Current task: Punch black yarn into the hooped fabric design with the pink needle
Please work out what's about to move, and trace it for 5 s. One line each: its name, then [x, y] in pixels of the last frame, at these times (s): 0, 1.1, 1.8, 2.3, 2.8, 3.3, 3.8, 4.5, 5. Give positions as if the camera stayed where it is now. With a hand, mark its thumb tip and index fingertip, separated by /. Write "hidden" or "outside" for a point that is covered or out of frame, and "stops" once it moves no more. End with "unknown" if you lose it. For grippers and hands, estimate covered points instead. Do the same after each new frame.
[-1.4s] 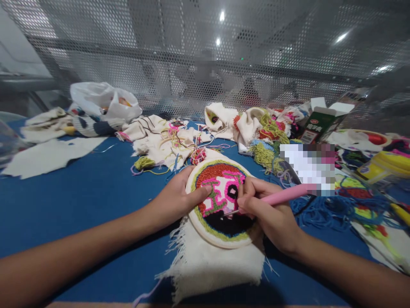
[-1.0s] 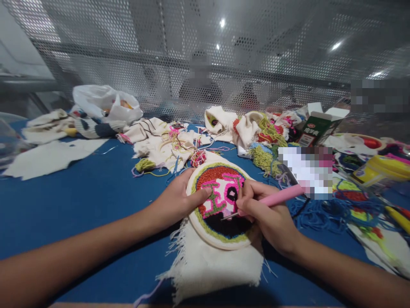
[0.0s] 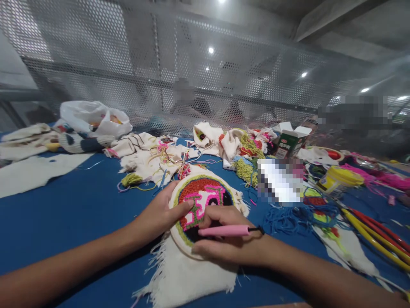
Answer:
pink punch needle: [223, 231] [244, 207] [235, 219] [226, 248] [245, 234] [251, 223] [241, 228] [231, 251] [252, 220]
right hand: [196, 245]/[208, 237] [215, 210]/[231, 221] [201, 226]/[218, 232] [195, 241]/[207, 248] [208, 232]/[220, 240] [214, 224]/[228, 233] [206, 231]/[218, 237] [203, 243]/[211, 247] [215, 221]/[228, 232]

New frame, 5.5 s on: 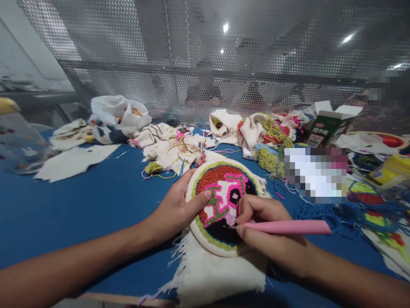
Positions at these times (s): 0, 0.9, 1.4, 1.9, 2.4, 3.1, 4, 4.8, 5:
pink punch needle: [282, 228] [284, 222] [289, 219] [285, 223] [258, 232] [285, 214] [282, 216] [282, 229] [285, 224]
right hand: [239, 227]/[248, 232] [234, 223]/[243, 223] [238, 221]/[250, 218] [233, 219]/[247, 224] [223, 238]/[229, 237] [238, 209]/[257, 223] [237, 211]/[258, 228] [238, 224]/[249, 231] [240, 218]/[255, 228]

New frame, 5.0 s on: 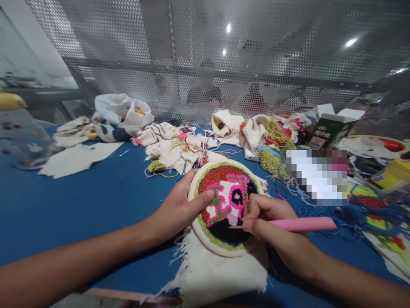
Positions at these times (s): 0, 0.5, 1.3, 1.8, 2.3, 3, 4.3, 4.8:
pink punch needle: [288, 225] [289, 216] [263, 265] [292, 230] [293, 242] [280, 246] [284, 249] [303, 236]
right hand: [243, 219]/[258, 228] [248, 214]/[266, 228] [219, 250]/[230, 250] [246, 226]/[260, 232] [244, 230]/[259, 243] [235, 237]/[248, 243] [237, 238]/[249, 243] [250, 227]/[269, 236]

